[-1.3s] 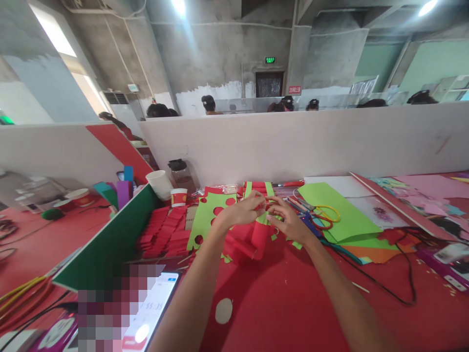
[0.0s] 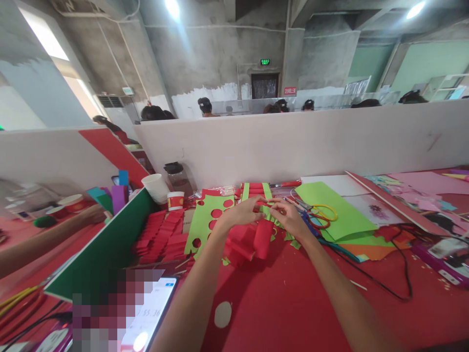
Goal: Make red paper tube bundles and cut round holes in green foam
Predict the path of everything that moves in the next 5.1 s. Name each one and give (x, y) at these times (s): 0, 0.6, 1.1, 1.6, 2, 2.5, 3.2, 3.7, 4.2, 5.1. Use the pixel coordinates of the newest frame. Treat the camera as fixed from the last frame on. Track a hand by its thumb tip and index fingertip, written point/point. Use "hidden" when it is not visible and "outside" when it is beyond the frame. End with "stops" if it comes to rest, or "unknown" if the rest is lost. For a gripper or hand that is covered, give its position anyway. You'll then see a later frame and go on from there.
red paper tube with green band: (262, 233) (264, 234) (266, 238) (273, 245) (273, 251) (274, 256) stops
left hand: (266, 217)/(269, 205) (266, 217)/(264, 206) (268, 220)/(264, 211) (268, 224)/(261, 219) (268, 229)/(261, 224) (269, 231)/(262, 231) (265, 229)/(261, 230) (262, 232)/(254, 230) stops
right hand: (270, 210)/(270, 216) (270, 211)/(271, 217) (271, 214)/(273, 220) (269, 218)/(271, 224) (268, 223)/(270, 229) (267, 227)/(272, 234) (268, 226)/(272, 233) (267, 224)/(270, 230) (266, 225)/(269, 231) (264, 228)/(267, 232)

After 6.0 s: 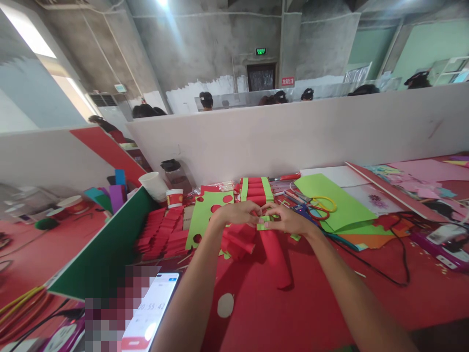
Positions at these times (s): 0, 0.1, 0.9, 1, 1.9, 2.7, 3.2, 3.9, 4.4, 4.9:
red paper tube with green band: (274, 253) (275, 253) (270, 231) (270, 226) (268, 205) (265, 212) (264, 209) stops
left hand: (264, 223)/(261, 224) (264, 223)/(261, 224) (273, 221)/(267, 201) (273, 218)/(270, 201) (266, 201)/(267, 178) (265, 205)/(268, 188) (261, 198)/(264, 196) (259, 196)/(264, 198) (263, 196)/(267, 198) (264, 198)/(263, 200)
right hand: (262, 225)/(265, 228) (261, 224)/(268, 229) (272, 203)/(273, 205) (272, 202)/(272, 197) (271, 204)/(272, 187) (264, 211)/(267, 192) (268, 204)/(266, 192) (268, 204)/(267, 190) stops

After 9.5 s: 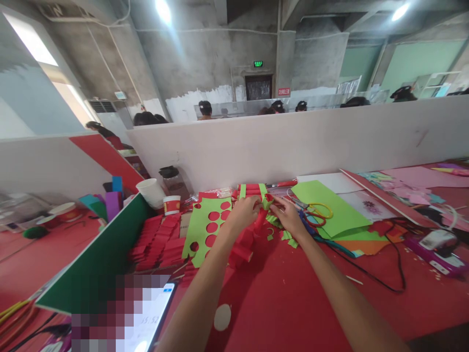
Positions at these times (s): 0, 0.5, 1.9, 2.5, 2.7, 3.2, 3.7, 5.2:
left hand: (258, 206)/(260, 208) (265, 206)/(262, 205) (258, 204)/(260, 207) (260, 210)/(260, 201) (263, 215)/(260, 198) (261, 208)/(263, 202) (260, 221)/(263, 197) (242, 206)/(243, 197)
right hand: (269, 206)/(267, 195) (269, 206)/(269, 196) (269, 207)/(267, 198) (269, 207)/(267, 198) (267, 209)/(266, 199) (268, 209)/(267, 203) (261, 225)/(261, 208) (267, 211)/(265, 200)

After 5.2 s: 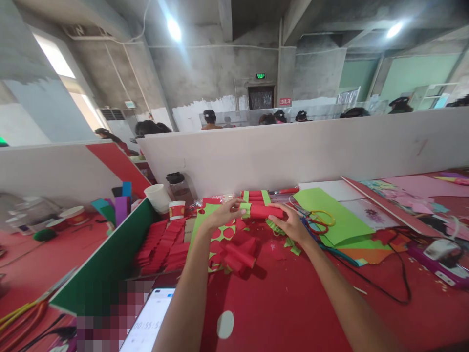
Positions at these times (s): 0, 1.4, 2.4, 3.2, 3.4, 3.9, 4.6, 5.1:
red paper tube with green band: (262, 212) (230, 202) (233, 220) (241, 226) (243, 229) (246, 235) stops
left hand: (246, 212)/(246, 203) (242, 208)/(240, 207) (241, 225)/(243, 215) (234, 220)/(236, 211) (233, 214)/(235, 208) (238, 230)/(234, 228) (237, 236)/(234, 231) (235, 238)/(232, 233)
right hand: (271, 217)/(268, 207) (252, 263)/(242, 232) (257, 249)/(254, 221) (258, 234)/(252, 223) (259, 233)/(253, 222) (253, 246)/(247, 224) (260, 241)/(254, 228) (264, 238)/(257, 227)

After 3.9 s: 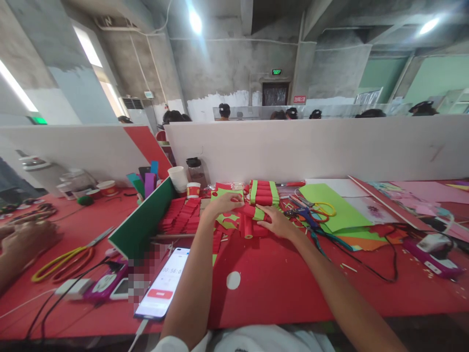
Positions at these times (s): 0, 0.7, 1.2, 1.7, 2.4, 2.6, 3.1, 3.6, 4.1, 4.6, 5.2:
red paper tube with green band: (254, 212) (253, 213) (253, 214) (253, 213) (253, 214) (254, 214) (260, 201) (268, 209) (278, 203) stops
left hand: (247, 206)/(243, 206) (246, 211)/(243, 209) (244, 213)/(242, 210) (247, 215)/(244, 209) (242, 216)/(241, 212) (241, 219)/(241, 211) (253, 212)/(254, 206) (261, 217)/(268, 211) (268, 216)/(271, 211) (262, 216)/(267, 209) (217, 205)/(216, 196)
right hand: (258, 223)/(255, 204) (265, 219)/(261, 209) (269, 217)/(263, 208) (267, 217)/(264, 213) (267, 223)/(262, 207) (264, 225)/(259, 208) (266, 216)/(265, 196) (260, 216)/(263, 209) (269, 209)/(270, 203) stops

